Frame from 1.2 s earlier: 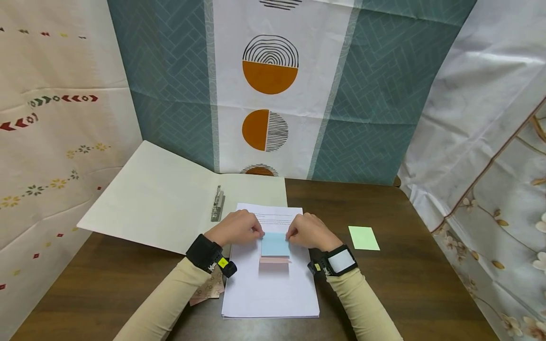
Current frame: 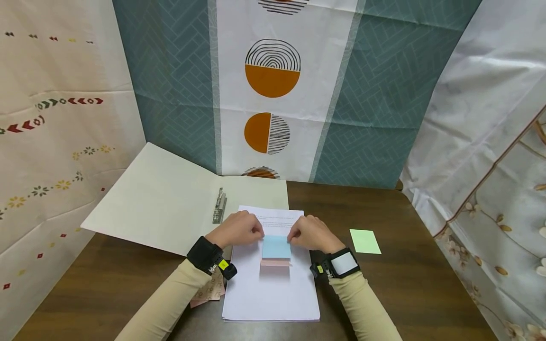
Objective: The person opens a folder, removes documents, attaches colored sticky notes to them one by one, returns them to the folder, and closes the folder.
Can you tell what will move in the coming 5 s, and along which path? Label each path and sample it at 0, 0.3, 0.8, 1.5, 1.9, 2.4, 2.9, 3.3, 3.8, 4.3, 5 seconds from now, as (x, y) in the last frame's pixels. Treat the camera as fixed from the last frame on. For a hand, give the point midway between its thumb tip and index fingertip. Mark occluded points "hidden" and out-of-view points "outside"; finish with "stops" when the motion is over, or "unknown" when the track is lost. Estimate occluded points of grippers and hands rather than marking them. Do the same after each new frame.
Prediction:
blue sticky note: (276, 247) (276, 246) (276, 246) (276, 246) (276, 246) (276, 246) (277, 245) (277, 245) (281, 239) (290, 235) (310, 227)
white printed sheet with sticky notes: (271, 264) (271, 264) (271, 264) (271, 264) (271, 262) (272, 262) (272, 260) (273, 259) (278, 254) (288, 248) (308, 240)
left hand: (260, 237) (254, 225) (245, 213) stops
right hand: (288, 241) (291, 222) (298, 214) (296, 224) (294, 225) (293, 229) (295, 231) (294, 228) (303, 224) (312, 218) (335, 215)

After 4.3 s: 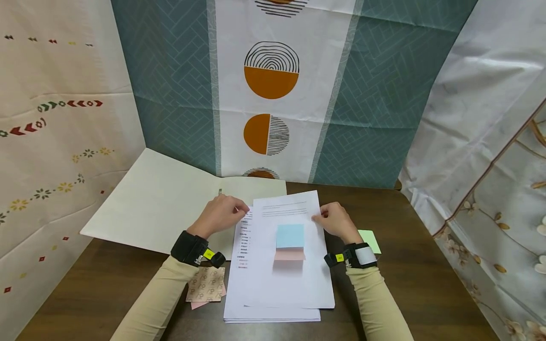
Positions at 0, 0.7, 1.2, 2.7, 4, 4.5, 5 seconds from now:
blue sticky note: (290, 236) (310, 228) (320, 222) stops
white printed sheet with sticky notes: (288, 248) (309, 240) (318, 233) (317, 237) (311, 242) stops
right hand: (312, 219) (334, 215) (343, 211) (342, 213) (358, 242) (360, 244) (362, 245)

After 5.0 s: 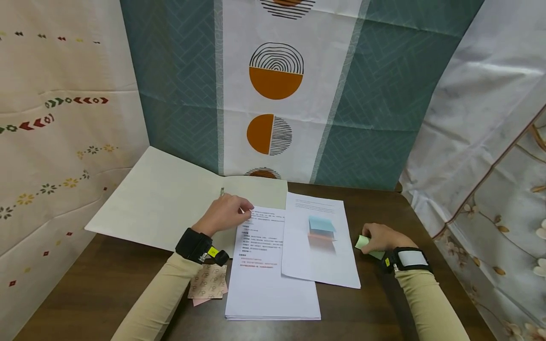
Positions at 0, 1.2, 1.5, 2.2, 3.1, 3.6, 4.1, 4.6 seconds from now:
green sticky note pad: (367, 246) (353, 209) (333, 207) (284, 204) (279, 202) (279, 199) (282, 204) (304, 181)
left hand: (248, 211) (251, 210) (255, 206) (274, 213) (265, 205) (262, 202) (266, 206) (261, 196)
right hand: (362, 246) (349, 210) (329, 208) (284, 206) (286, 198) (290, 195) (289, 203) (312, 185)

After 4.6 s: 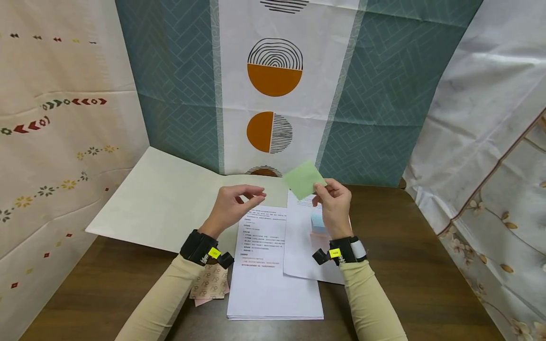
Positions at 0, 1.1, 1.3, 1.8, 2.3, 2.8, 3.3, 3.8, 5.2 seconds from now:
green sticky note pad: (304, 180) (310, 182) (308, 185) (286, 192) (276, 195) (273, 207) (272, 211) (274, 217) (274, 193)
left hand: (261, 196) (259, 194) (260, 194) (268, 203) (266, 201) (259, 213) (258, 217) (262, 221) (264, 205)
right hand: (312, 184) (313, 183) (310, 185) (293, 194) (285, 197) (290, 196) (284, 203) (281, 210) (286, 193)

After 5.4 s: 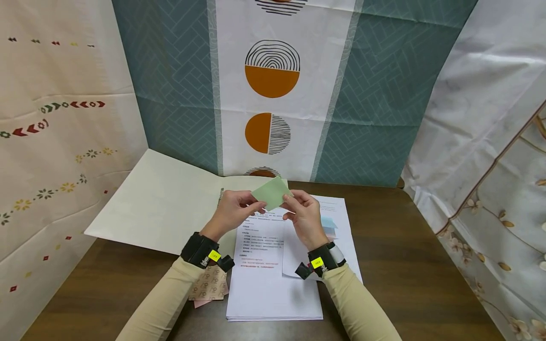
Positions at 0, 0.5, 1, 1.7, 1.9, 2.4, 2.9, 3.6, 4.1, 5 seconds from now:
green sticky note pad: (272, 194) (272, 196) (277, 203) (279, 206) (280, 203) (279, 201) (277, 203) (267, 194) (273, 200) (273, 204)
left hand: (262, 204) (259, 207) (261, 212) (262, 214) (264, 209) (268, 208) (267, 211) (259, 207) (270, 215) (269, 217)
right hand: (284, 195) (286, 189) (289, 195) (286, 202) (289, 199) (286, 199) (285, 201) (283, 195) (274, 202) (278, 202)

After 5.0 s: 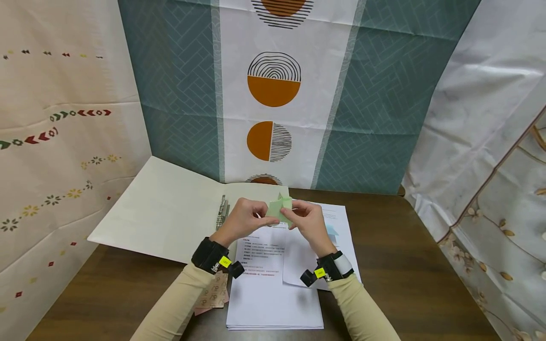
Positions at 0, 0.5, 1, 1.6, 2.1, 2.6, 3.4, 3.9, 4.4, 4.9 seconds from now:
green sticky note pad: (274, 210) (272, 207) (272, 205) (271, 203) (269, 201) (260, 194) (252, 212) (238, 231) (220, 260) (208, 282)
single green sticky note: (286, 207) (292, 207) (295, 206) (298, 205) (300, 204) stops
left hand: (270, 224) (267, 220) (264, 214) (259, 212) (256, 210) (248, 206) (238, 220) (228, 236) (212, 263) (199, 283)
right hand: (279, 208) (283, 206) (285, 206) (288, 204) (291, 203) (297, 201) stops

